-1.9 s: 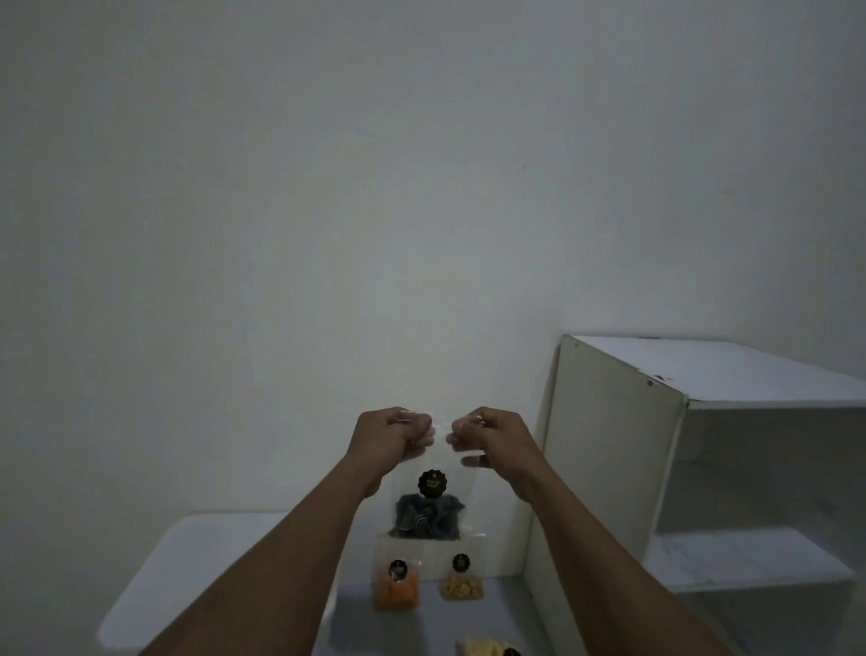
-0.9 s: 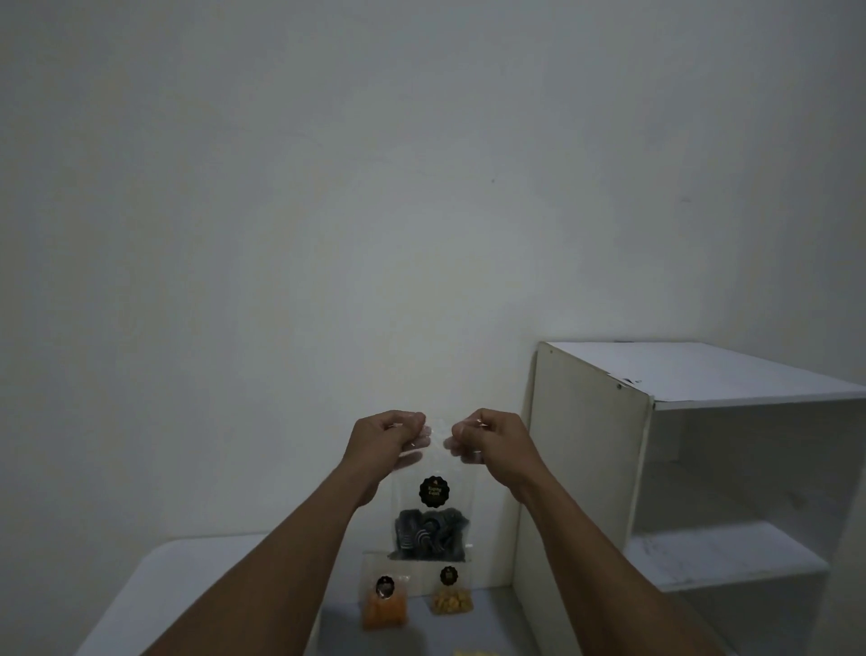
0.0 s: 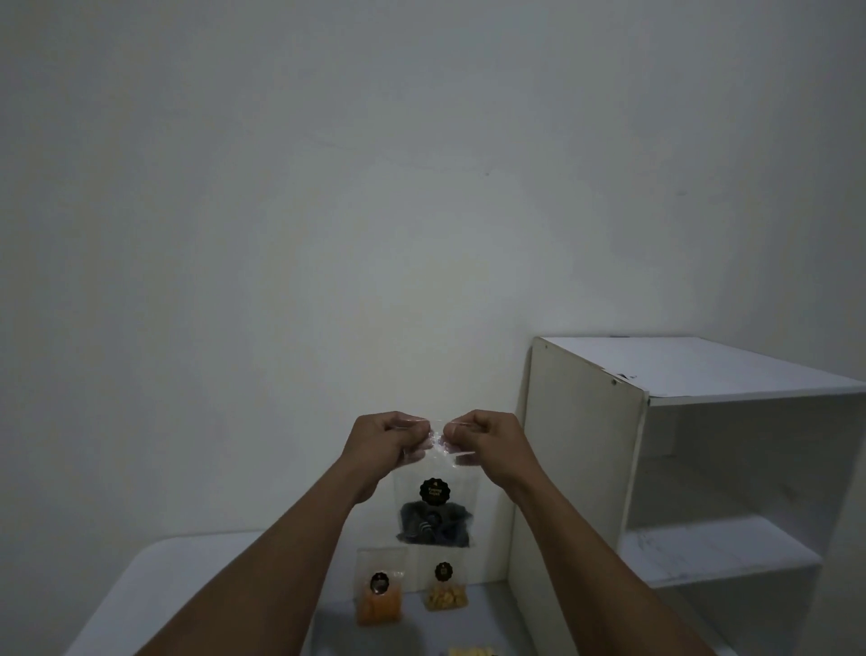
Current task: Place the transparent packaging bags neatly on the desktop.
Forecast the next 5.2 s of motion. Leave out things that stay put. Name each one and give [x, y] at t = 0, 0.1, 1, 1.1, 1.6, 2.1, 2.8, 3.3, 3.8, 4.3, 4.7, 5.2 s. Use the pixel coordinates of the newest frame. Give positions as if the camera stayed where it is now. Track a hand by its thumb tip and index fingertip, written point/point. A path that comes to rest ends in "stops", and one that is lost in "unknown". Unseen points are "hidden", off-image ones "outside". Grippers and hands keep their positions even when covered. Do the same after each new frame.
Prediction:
clear bag of dark snacks: [434, 496] [430, 499] [426, 501] [431, 501] [436, 503] [440, 497] [421, 513] [425, 527] [407, 542] [384, 599] [385, 614] [382, 605]
left hand: [427, 429]/[428, 429] [427, 428]/[428, 427] [427, 420]/[432, 423] [432, 424]/[435, 427] [432, 420]/[432, 428] [438, 416]/[401, 422] [430, 465]/[431, 462] [416, 472]/[423, 469] [400, 478]/[398, 479] [362, 575]/[372, 580] [364, 595]/[368, 600] [362, 590]/[363, 586]
right hand: [449, 431]/[448, 434] [449, 431]/[448, 430] [454, 433]/[451, 435] [458, 435]/[455, 436] [458, 430]/[457, 434] [469, 441]/[459, 442] [440, 467]/[439, 472] [438, 480]/[430, 484] [437, 529]/[419, 529] [414, 576]/[404, 577] [414, 593]/[404, 590] [412, 582]/[405, 579]

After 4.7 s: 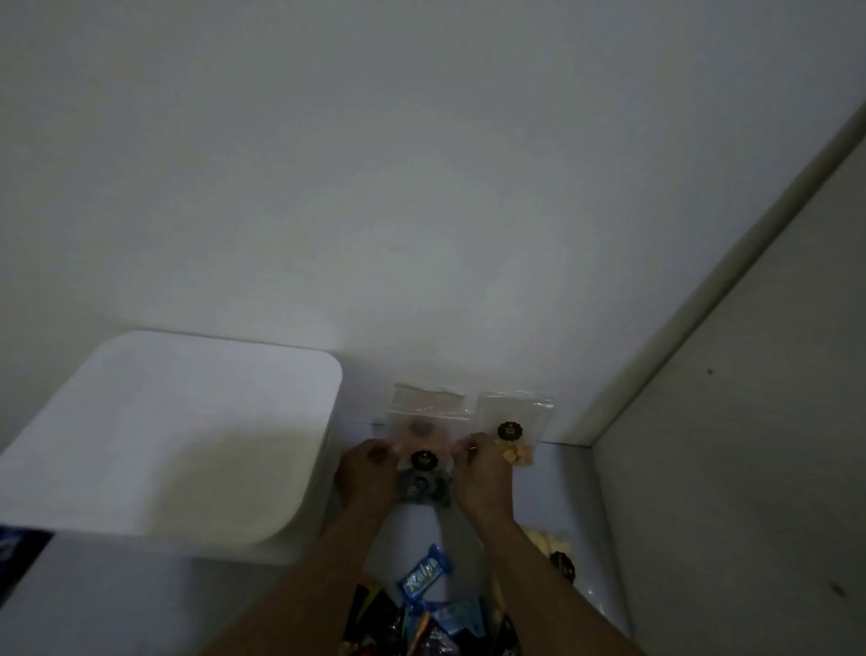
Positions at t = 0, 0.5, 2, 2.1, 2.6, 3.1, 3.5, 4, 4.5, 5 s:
clear bag of dark snacks: [424, 468] [421, 454] stops
clear bag of yellow stick snacks: [551, 560] [551, 560] [533, 571] [531, 564] [488, 572] [361, 576] [418, 479] [408, 441] [443, 433] [406, 456]
left hand: [397, 447]/[402, 452] [396, 438]/[398, 433] [526, 557]/[508, 525] [522, 553]/[504, 525] [452, 595]/[463, 558] [338, 472]/[354, 439] [350, 99]/[382, 139] [442, 11]/[439, 52] [457, 55]/[461, 78] [462, 20]/[459, 76]
right hand: [465, 458]/[452, 454] [464, 443]/[456, 434] [554, 594]/[592, 584] [557, 584]/[597, 573] [578, 567]/[679, 493] [533, 505]/[518, 450] [669, 147]/[615, 173] [633, 78]/[599, 118] [637, 91]/[612, 109] unknown

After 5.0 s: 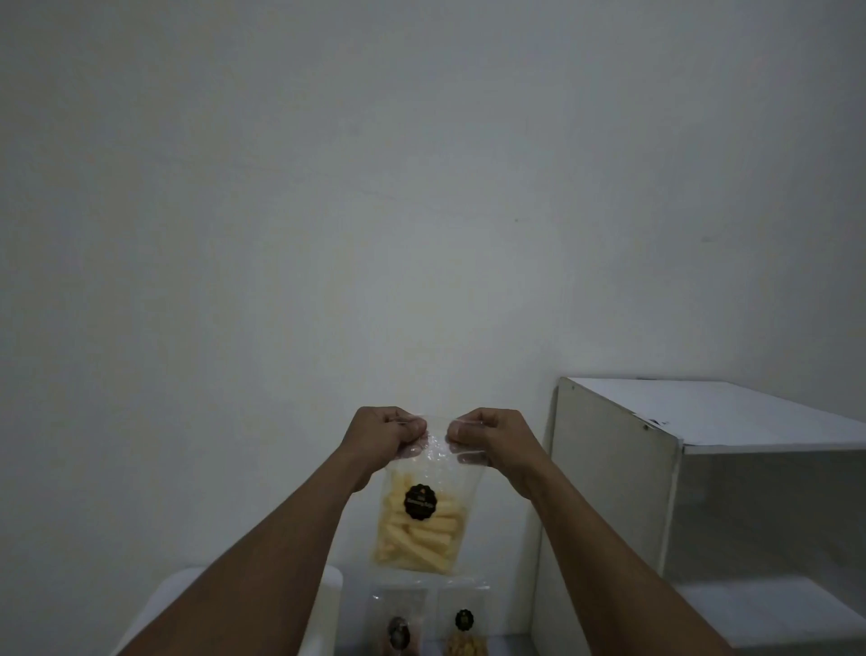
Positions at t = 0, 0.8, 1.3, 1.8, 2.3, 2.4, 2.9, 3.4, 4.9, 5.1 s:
clear bag of yellow stick snacks: [422, 506] [426, 491] [428, 500] [424, 494] [427, 510] [428, 512] [425, 520] [427, 526] outside [477, 652]
left hand: [424, 425]/[424, 431] [420, 402]/[421, 416] [421, 411]/[422, 424] [416, 405]/[421, 416] [429, 425]/[420, 431] [428, 425]/[402, 425] [423, 452]/[428, 454] [424, 469]/[432, 467] [452, 649]/[454, 646] [456, 652]/[458, 640]
right hand: [451, 433]/[452, 432] [459, 419]/[453, 424] [458, 422]/[455, 427] [459, 423]/[453, 425] [458, 435]/[454, 442] [459, 437]/[453, 444] [445, 457]/[441, 457] [447, 483]/[440, 488] [500, 629]/[504, 629] [501, 635]/[506, 626]

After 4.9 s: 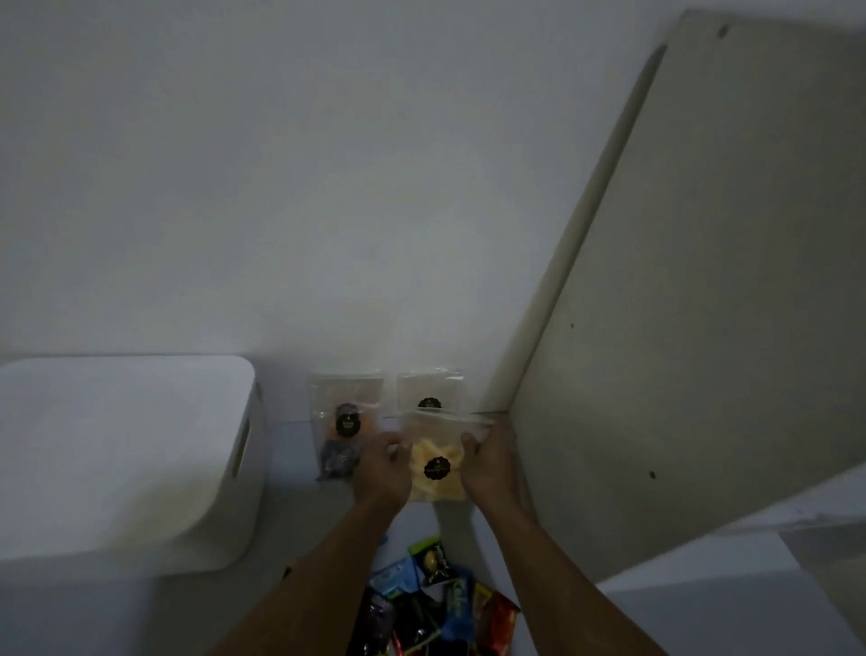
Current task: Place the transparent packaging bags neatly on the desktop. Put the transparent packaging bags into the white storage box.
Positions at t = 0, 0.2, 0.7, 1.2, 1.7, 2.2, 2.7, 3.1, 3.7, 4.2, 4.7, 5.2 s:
clear bag of yellow stick snacks: [438, 463] [440, 445] [437, 434] stops
white storage box lid: [115, 453] [115, 453] [115, 453] [115, 453] [115, 453] [105, 448] [88, 449] [62, 445] outside outside outside outside
left hand: [408, 445]/[411, 439] [413, 446]/[417, 434] [411, 434]/[423, 427] [390, 395]/[372, 389] [104, 391]/[83, 360] outside outside outside outside outside outside outside
right hand: [470, 432]/[476, 429] [471, 433]/[479, 420] [462, 432]/[475, 410] [441, 404]/[463, 392] [218, 383]/[285, 362] [142, 441]/[229, 412] [165, 441]/[207, 435] [167, 424]/[224, 398] [99, 432]/[156, 400] outside/[35, 629] outside outside

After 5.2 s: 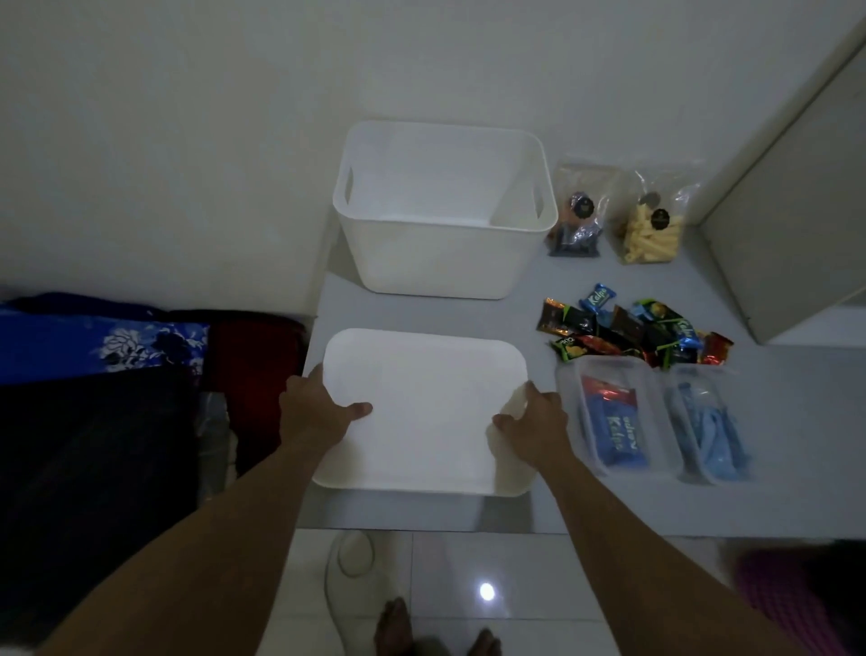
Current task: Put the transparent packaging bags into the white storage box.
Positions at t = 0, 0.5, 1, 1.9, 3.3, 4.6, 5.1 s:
clear bag of dark snacks: [580, 216] [580, 216] [580, 216] [595, 209] [609, 216] [476, 44] [402, 131]
clear bag of yellow stick snacks: [658, 220] [658, 220] [658, 220] [654, 223] [652, 237] [582, 101] [488, 173]
white storage box lid: [425, 413] [425, 319] stops
left hand: [373, 404]/[323, 372] [390, 358]/[352, 331] [573, 237]/[537, 194] [620, 181]/[583, 172] [634, 178]/[631, 167] outside [404, 68]/[426, 50]
right hand: [496, 413]/[529, 388] [514, 379]/[537, 357] [649, 266]/[674, 258] [687, 191]/[708, 181] [702, 184]/[691, 164] outside [505, 95]/[486, 96]

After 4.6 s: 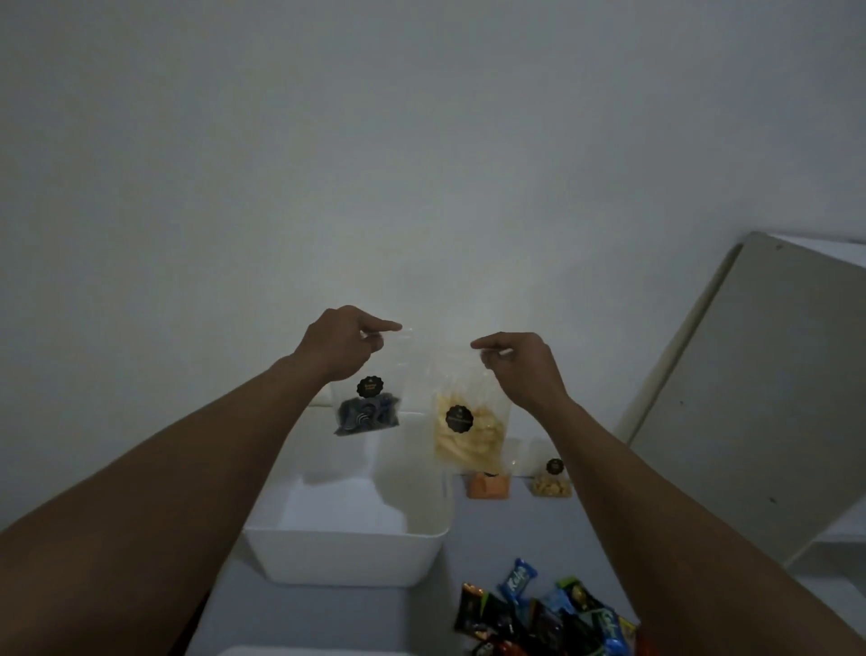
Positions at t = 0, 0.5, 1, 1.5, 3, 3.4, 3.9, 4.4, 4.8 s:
clear bag of dark snacks: [369, 390] [310, 436] [323, 476] [365, 478] [414, 488] stops
clear bag of yellow stick snacks: [465, 418] [397, 453] [391, 475] [415, 472] [388, 461] stops
clear bag of orange snacks: [490, 479] [490, 479] [490, 479] [490, 479] [490, 479] [490, 479] [494, 466] [509, 472] [517, 476]
left hand: [378, 336]/[400, 326] [316, 394]/[335, 381] [331, 437]/[348, 424] [373, 442]/[391, 431] [470, 436]/[459, 421] [540, 465]/[518, 455] [502, 459]/[474, 456] [502, 455]/[499, 456] [515, 448]/[520, 442]
right hand: [489, 352]/[472, 347] [405, 406]/[389, 407] [416, 431]/[404, 423] [428, 423]/[429, 408] [507, 467]/[519, 454] [568, 480]/[577, 465] [569, 457]/[581, 453] [573, 454]/[579, 460] [582, 449]/[568, 435]

